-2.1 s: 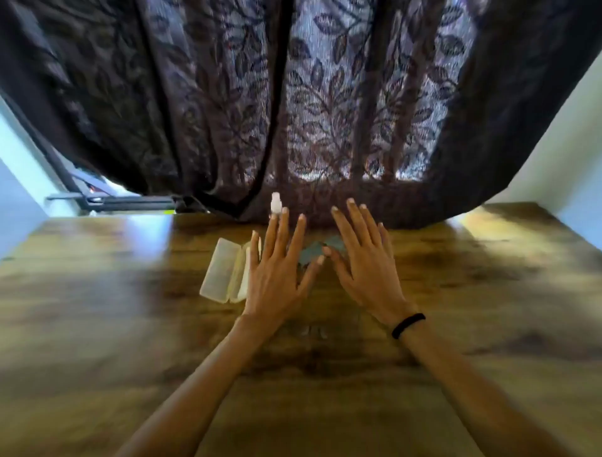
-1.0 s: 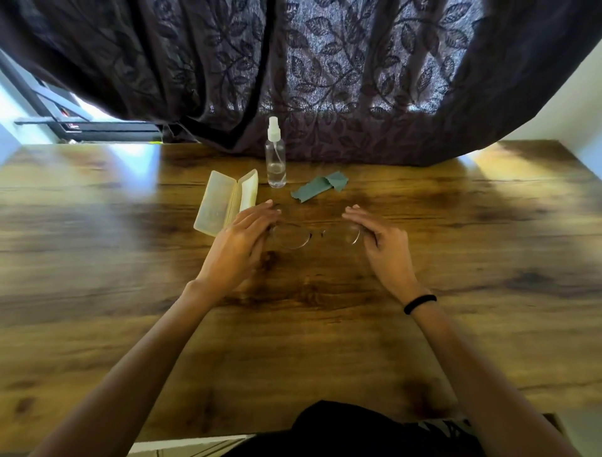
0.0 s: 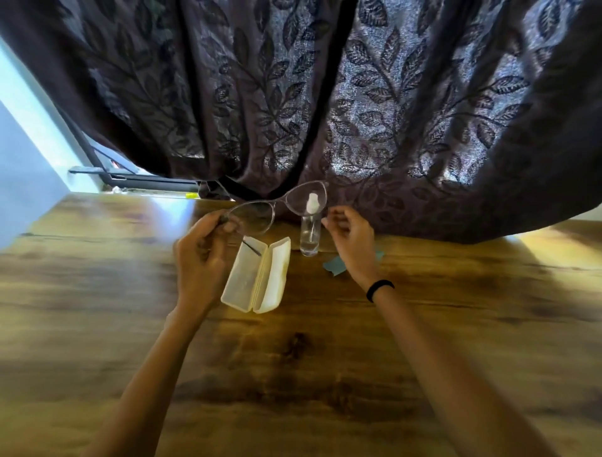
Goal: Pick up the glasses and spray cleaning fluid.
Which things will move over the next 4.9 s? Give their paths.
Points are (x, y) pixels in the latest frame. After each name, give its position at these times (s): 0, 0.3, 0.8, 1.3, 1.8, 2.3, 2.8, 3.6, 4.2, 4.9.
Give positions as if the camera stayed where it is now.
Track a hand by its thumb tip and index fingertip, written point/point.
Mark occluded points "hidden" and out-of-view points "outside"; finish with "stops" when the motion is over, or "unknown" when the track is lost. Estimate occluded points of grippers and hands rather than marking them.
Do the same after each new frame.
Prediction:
clear-framed glasses: (279, 203) (273, 211) (330, 210) (358, 226) (363, 224) (361, 223) (356, 212) (338, 237) (334, 224) (330, 221)
small clear spray bottle: (310, 227) (309, 226) (394, 261) (384, 288) (424, 284) (415, 290) (412, 297) (412, 297) (412, 297) (407, 286)
left hand: (225, 223)/(236, 214) (216, 230)/(224, 219) (273, 226)/(280, 210) (307, 233)/(314, 222) (302, 234)/(310, 220) (300, 232)/(306, 218) (298, 224)/(311, 214) (296, 220)/(304, 199) (307, 234)/(301, 226) (298, 230)/(292, 222)
right hand: (323, 218)/(328, 211) (301, 220)/(314, 214) (385, 241)/(403, 208) (355, 264)/(364, 224) (401, 251)/(419, 214) (397, 275)/(422, 256) (440, 224)/(427, 217) (383, 201)/(377, 207) (386, 208)/(396, 181) (380, 275)/(414, 237)

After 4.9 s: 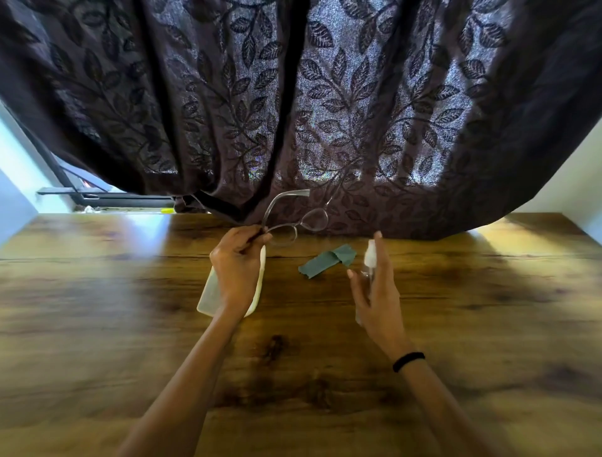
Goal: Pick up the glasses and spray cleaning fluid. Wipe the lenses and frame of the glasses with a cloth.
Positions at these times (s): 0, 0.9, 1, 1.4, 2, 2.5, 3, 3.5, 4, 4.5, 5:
small clear spray bottle: (368, 278) (356, 260) (359, 261) (372, 265) (376, 270) stops
green cleaning cloth: (327, 260) (327, 260) (327, 260) (327, 260) (327, 260) (313, 265) (311, 261) (304, 257) (318, 247) (284, 242) (290, 237)
left hand: (269, 235)/(262, 227) (269, 235)/(267, 229) (271, 235)/(268, 228) (270, 235)/(265, 228) (267, 235)/(261, 227) (263, 237)/(259, 230) (250, 235)/(247, 226) (248, 236)/(246, 224) (258, 235)/(254, 226) (267, 235)/(263, 227) (262, 231)/(260, 222)
right hand: (347, 272)/(374, 234) (335, 238)/(345, 205) (339, 240)/(346, 209) (360, 246)/(386, 212) (378, 242)/(404, 222) (321, 257)/(324, 240) (323, 242)/(323, 243) (309, 235)/(307, 241) (320, 218)/(311, 221) (289, 223)/(289, 222) (300, 231)/(296, 214)

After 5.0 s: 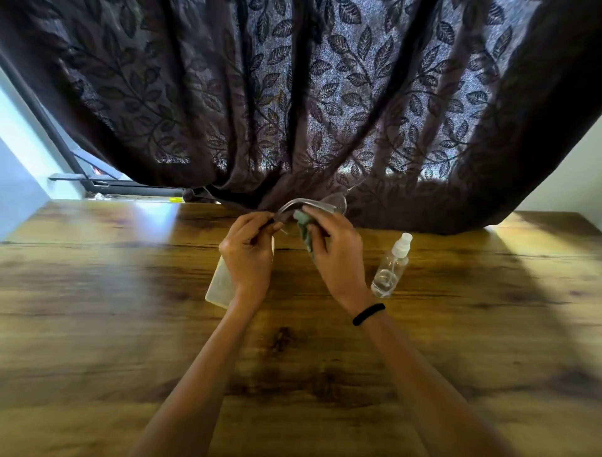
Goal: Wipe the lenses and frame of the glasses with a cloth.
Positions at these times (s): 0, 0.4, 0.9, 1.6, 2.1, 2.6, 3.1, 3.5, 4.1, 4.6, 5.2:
clear-framed glasses: (313, 207) (313, 204) (319, 205) (313, 204) (310, 206) (306, 203) (309, 200) (300, 200) (306, 205) stops
green cleaning cloth: (305, 229) (297, 215) (308, 216) (291, 219) (296, 222) (305, 218) (292, 215) (305, 218) (342, 205) (324, 213) (325, 211)
left hand: (273, 223)/(271, 213) (275, 220)/(272, 209) (278, 217)/(279, 208) (270, 217)/(270, 205) (270, 216)/(271, 205) (262, 215)/(265, 203) (268, 210)/(269, 199) (259, 215)/(262, 201) (260, 215)/(260, 203) (264, 212)/(262, 200) (266, 212)/(264, 198)
right hand: (311, 223)/(307, 206) (297, 221)/(297, 208) (312, 229)/(307, 211) (292, 228)/(284, 206) (300, 230)/(288, 205) (319, 231)/(300, 205) (303, 227)/(285, 202) (322, 231)/(302, 208) (352, 208)/(342, 187) (340, 219)/(319, 200) (341, 219)/(320, 198)

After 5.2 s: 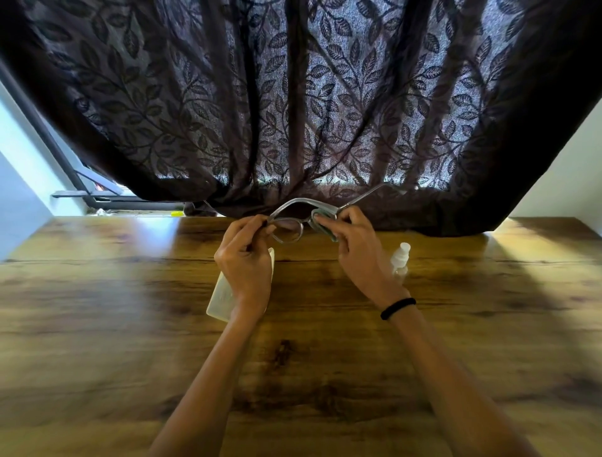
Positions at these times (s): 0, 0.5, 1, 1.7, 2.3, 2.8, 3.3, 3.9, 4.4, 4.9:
clear-framed glasses: (306, 221) (305, 220) (303, 222) (304, 226) (309, 230) (317, 233) (322, 233) (321, 206) (318, 206) (314, 211)
green cleaning cloth: (323, 223) (321, 223) (339, 227) (336, 228) (340, 227) (344, 227) (352, 218) (291, 215) (299, 213) (320, 212)
left hand: (264, 225)/(262, 212) (264, 224)/(262, 213) (261, 223)/(259, 211) (262, 228)/(259, 217) (270, 224)/(267, 216) (278, 232)/(277, 212) (281, 240)/(282, 235) (283, 227)/(286, 220) (286, 227)/(286, 219) (291, 234)/(290, 224)
right hand: (339, 230)/(318, 210) (338, 230)/(315, 212) (355, 239)/(335, 219) (347, 241)/(335, 213) (344, 233)/(336, 219) (348, 226)/(338, 219) (349, 217)/(345, 207) (301, 235)/(287, 211) (307, 228)/(295, 205) (324, 219)/(316, 199)

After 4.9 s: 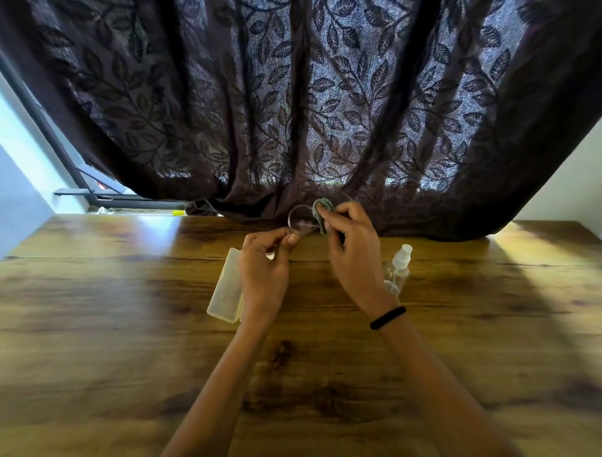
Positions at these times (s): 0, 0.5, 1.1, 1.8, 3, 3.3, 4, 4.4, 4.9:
clear-framed glasses: (316, 212) (309, 217) (311, 223) (310, 219) (308, 213) (310, 207) (300, 195) (306, 201) (312, 191)
green cleaning cloth: (323, 213) (315, 228) (324, 217) (319, 209) (320, 207) (344, 199) (295, 248) (354, 201) (343, 222)
left hand: (293, 234)/(293, 224) (279, 241)/(278, 236) (277, 244)/(276, 239) (274, 238)/(273, 230) (275, 234)/(268, 219) (276, 231)/(271, 218) (267, 225)/(262, 211) (266, 222)/(270, 216) (271, 218)/(277, 212)
right hand: (327, 220)/(318, 200) (324, 236)/(316, 217) (333, 229)/(320, 207) (332, 217)/(315, 198) (321, 222)/(319, 198) (342, 212)/(343, 190) (295, 250)/(293, 226) (351, 198)/(363, 176) (341, 211)/(341, 214)

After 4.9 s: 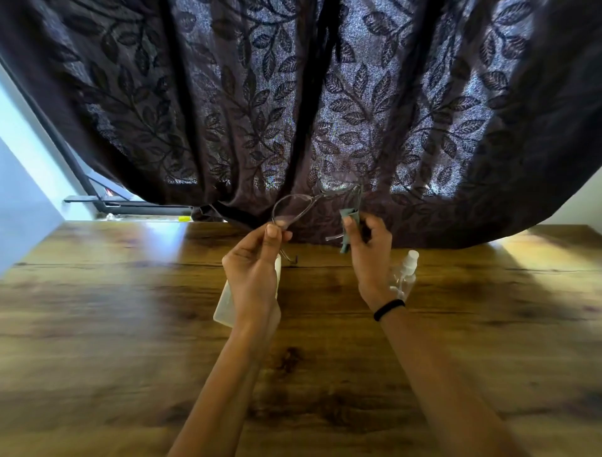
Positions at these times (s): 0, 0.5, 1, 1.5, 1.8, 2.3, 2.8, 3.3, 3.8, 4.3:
clear-framed glasses: (317, 198) (302, 191) (287, 190) (311, 205) (302, 195) (295, 193) (299, 205) (296, 205) (284, 206) (286, 204)
green cleaning cloth: (348, 228) (326, 249) (337, 250) (351, 200) (343, 231) (332, 247) (316, 245) (283, 255) (294, 285) (299, 290)
left hand: (277, 225)/(283, 219) (265, 225)/(273, 223) (253, 227)/(260, 226) (272, 236)/(282, 235) (266, 232)/(274, 231) (262, 231)/(269, 228) (276, 237)/(282, 236) (280, 239)/(284, 240) (268, 232)/(273, 236) (270, 230)/(274, 234)
right hand: (346, 216)/(346, 219) (324, 239)/(321, 244) (337, 239)/(335, 241) (346, 196)/(348, 199) (340, 220)/(340, 226) (326, 239)/(329, 243) (310, 241)/(310, 239) (276, 249)/(283, 248) (289, 281)/(291, 272) (296, 288)/(297, 273)

